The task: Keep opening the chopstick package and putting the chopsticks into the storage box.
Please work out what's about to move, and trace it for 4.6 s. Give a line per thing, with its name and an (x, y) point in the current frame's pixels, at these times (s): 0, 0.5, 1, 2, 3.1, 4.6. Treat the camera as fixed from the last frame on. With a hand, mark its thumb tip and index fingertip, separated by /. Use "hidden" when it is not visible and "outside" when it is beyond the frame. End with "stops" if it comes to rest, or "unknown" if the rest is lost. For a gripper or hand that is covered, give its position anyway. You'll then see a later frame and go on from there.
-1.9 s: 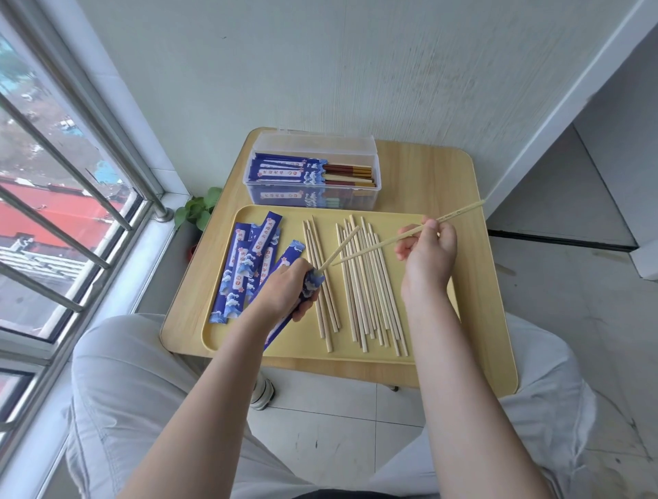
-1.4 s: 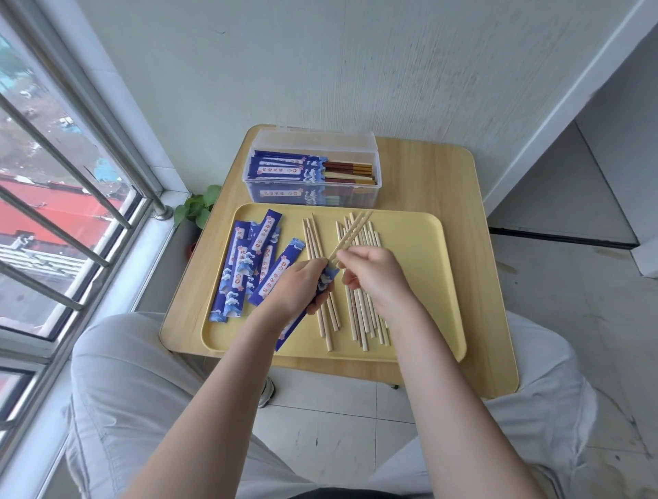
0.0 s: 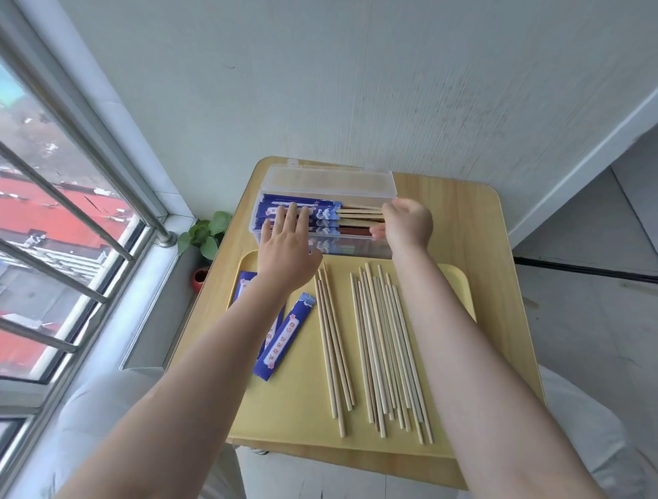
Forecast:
blue paper chopstick sleeve: (285, 335) (285, 335) (303, 311) (303, 357) (314, 357) (307, 360)
pale wooden chopstick: hidden hidden (341, 338) (338, 338) (353, 315) (438, 287)
left hand: (319, 245)/(303, 204) (326, 245)/(308, 197) (309, 305)/(298, 296) (315, 336)/(297, 322) (314, 333)/(329, 326) (320, 326)/(339, 337)
right hand: (390, 209)/(392, 203) (339, 220)/(348, 208) (324, 295)/(326, 293) (342, 341)/(349, 340) (360, 330)/(344, 320) (449, 279)/(426, 286)

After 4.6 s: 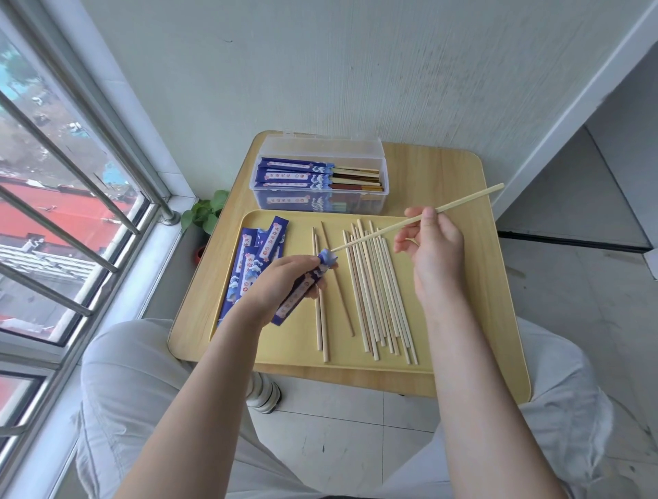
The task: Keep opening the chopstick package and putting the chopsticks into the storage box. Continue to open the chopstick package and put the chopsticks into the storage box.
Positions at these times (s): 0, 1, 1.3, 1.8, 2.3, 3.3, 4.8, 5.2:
blue paper chopstick sleeve: (303, 287) (306, 316) (306, 317) (300, 324) (290, 329) (284, 321) (317, 282) (314, 280)
pale wooden chopstick: (416, 218) (335, 277) (336, 277) (331, 280) (312, 277) (297, 277) (325, 277) (323, 275)
thin brown chopstick: (337, 280) (337, 280) (337, 280) (337, 280) (337, 280) (333, 294) (342, 294) (342, 294)
left hand: (315, 261)/(332, 273) (332, 286)/(332, 305) (337, 283)/(338, 304) (330, 279)/(331, 303) (315, 280)/(313, 288) (310, 287)/(297, 292) (336, 287)/(320, 290) (338, 280)/(319, 290)
right hand: (426, 211)/(405, 216) (366, 243)/(355, 249) (361, 241)/(361, 252) (362, 245)/(347, 249) (339, 282)/(342, 285) (317, 283)/(328, 286) (349, 294)/(362, 297) (351, 291)/(356, 293)

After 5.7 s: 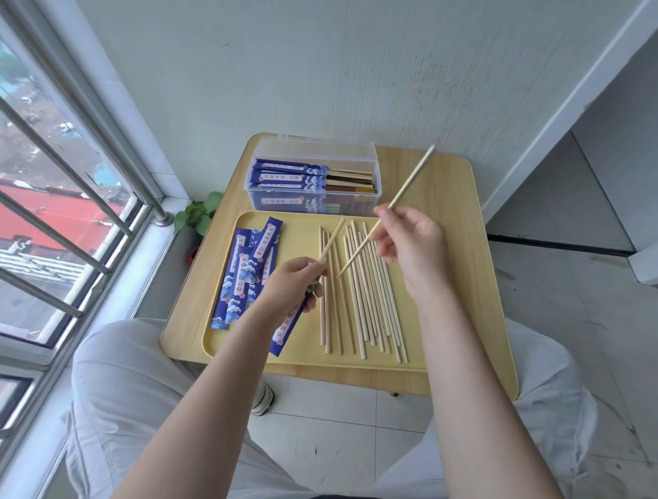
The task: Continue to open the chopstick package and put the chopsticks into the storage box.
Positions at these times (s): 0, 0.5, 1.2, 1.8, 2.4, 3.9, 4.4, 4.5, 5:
blue paper chopstick sleeve: (294, 314) (303, 314) (307, 309) (311, 174) (291, 163) stops
blue paper chopstick sleeve: (268, 265) (268, 265) (268, 265) (268, 265) (268, 265) (287, 254) (312, 253) (311, 260) (294, 273)
pale wooden chopstick: (320, 261) (331, 276) (337, 265) (352, 165) (330, 161) (334, 168) stops
pale wooden chopstick: (387, 211) (383, 227) (341, 266) (352, 169) (330, 164) (334, 171) stops
left hand: (324, 262)/(327, 278) (329, 259)/(339, 295) (345, 267)/(343, 289) (322, 184)/(311, 156) (318, 205)/(303, 167) (280, 259)/(280, 251) (308, 247)/(311, 246) (293, 233)/(310, 233) (297, 244)/(303, 251)
right hand: (380, 215)/(374, 218) (384, 219)/(379, 229) (374, 223)/(361, 218) (396, 168)/(392, 163) (370, 159)/(364, 161) (344, 267)/(333, 265) (331, 270)/(329, 270) (331, 271)/(326, 273) (339, 278)/(335, 285)

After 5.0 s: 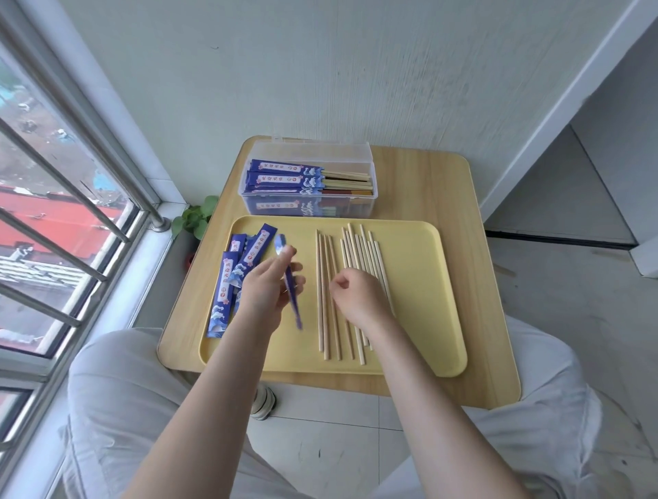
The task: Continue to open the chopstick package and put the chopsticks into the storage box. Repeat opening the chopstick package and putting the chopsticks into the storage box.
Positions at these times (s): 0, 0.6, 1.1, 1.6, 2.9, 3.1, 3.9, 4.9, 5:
blue paper chopstick sleeve: (289, 281) (286, 309) (286, 310) (290, 308) (302, 311) (296, 314) (275, 323) (304, 310) (296, 319)
tan bamboo chopstick: (325, 297) (325, 297) (322, 294) (360, 214) (330, 266) (325, 267) (285, 275) (285, 265) (299, 271)
tan bamboo chopstick: (319, 291) (319, 291) (319, 291) (319, 291) (319, 291) (319, 291) (319, 270) (321, 252) (353, 246)
left hand: (292, 249)/(299, 257) (305, 276)/(308, 290) (306, 276)/(307, 289) (317, 280)/(315, 279) (333, 288)/(333, 291) (328, 288)/(322, 292) (287, 273)/(291, 287) (305, 254)/(316, 267) (290, 254)/(318, 283)
right hand: (336, 282)/(332, 290) (319, 302)/(325, 296) (323, 299)/(319, 286) (354, 218)/(347, 215) (345, 240)/(342, 249) (335, 235)/(337, 255) (320, 294)/(321, 264) (341, 249)/(331, 250) (376, 238)/(358, 241)

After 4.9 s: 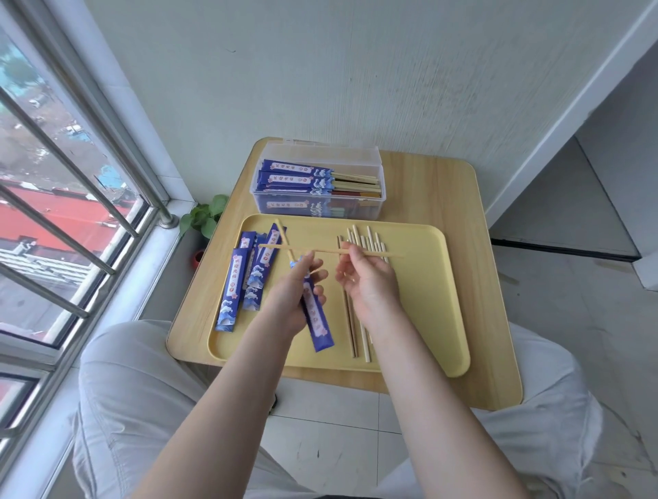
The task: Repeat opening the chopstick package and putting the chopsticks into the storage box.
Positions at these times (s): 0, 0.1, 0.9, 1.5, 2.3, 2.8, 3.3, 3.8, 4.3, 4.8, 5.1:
blue paper chopstick sleeve: (313, 307) (304, 314) (297, 325) (304, 319) (317, 222) (296, 167) (297, 171) stops
blue paper chopstick sleeve: (264, 256) (264, 256) (264, 256) (264, 256) (264, 256) hidden hidden hidden (281, 234) (309, 279) (299, 303)
tan bamboo chopstick: (294, 262) (308, 268) (326, 289) (330, 279) (343, 209) (336, 161) (337, 172) stops
tan bamboo chopstick: (330, 251) (361, 246) (385, 246) (340, 276) (346, 212) (336, 165) (337, 176) stops
left hand: (314, 253)/(325, 266) (300, 252)/(326, 281) (325, 263)/(326, 311) (332, 258)/(334, 301) (337, 204)/(328, 217) (309, 183)/(292, 154) (316, 186)/(300, 167) (277, 218)/(273, 216) (273, 248)/(275, 237) (321, 253)/(312, 262) (315, 270)/(312, 285)
right hand: (350, 249)/(340, 249) (384, 239)/(366, 241) (409, 223)/(388, 232) (351, 253)/(346, 262) (380, 191)/(380, 188) (383, 163)/(384, 159) (350, 175)/(348, 179) (335, 215)/(334, 220) (343, 259)/(336, 262) (315, 298)/(327, 312) (346, 287)/(357, 290)

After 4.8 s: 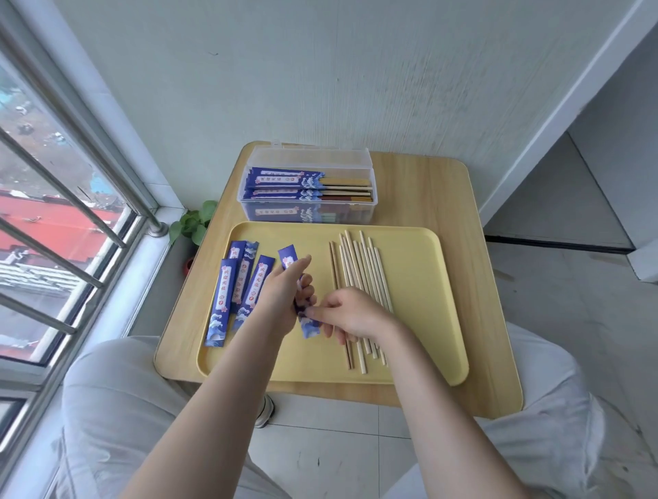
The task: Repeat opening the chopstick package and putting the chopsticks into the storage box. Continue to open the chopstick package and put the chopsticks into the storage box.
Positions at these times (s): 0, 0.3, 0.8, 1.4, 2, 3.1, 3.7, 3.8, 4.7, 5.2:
blue paper chopstick sleeve: (299, 291) (291, 315) (291, 317) (291, 309) (267, 281) (321, 289) (284, 352) (286, 349) (289, 359) (292, 363)
thin brown chopstick: (343, 306) (343, 306) (336, 307) (336, 282) (381, 261) (364, 262) (305, 291) (293, 286) (301, 299) (319, 300)
thin brown chopstick: (340, 306) (340, 306) (340, 306) (340, 306) (340, 306) (340, 306) (340, 306) (340, 306) (367, 227) (362, 243)
left hand: (312, 262)/(303, 271) (306, 279)/(304, 294) (308, 283)/(309, 297) (287, 275)/(300, 276) (250, 264)/(251, 266) (342, 294)/(336, 276) (325, 286)/(320, 294) (310, 275)/(310, 288) (283, 260)/(317, 292) (311, 259)/(339, 300)
right hand: (307, 309)/(320, 323) (340, 295)/(351, 297) (340, 301)/(345, 300) (340, 283)/(342, 289) (378, 263)/(375, 262) (344, 268)/(349, 261) (333, 254)/(329, 275) (329, 280)/(339, 290) (362, 232)/(352, 236) (360, 245)/(348, 256)

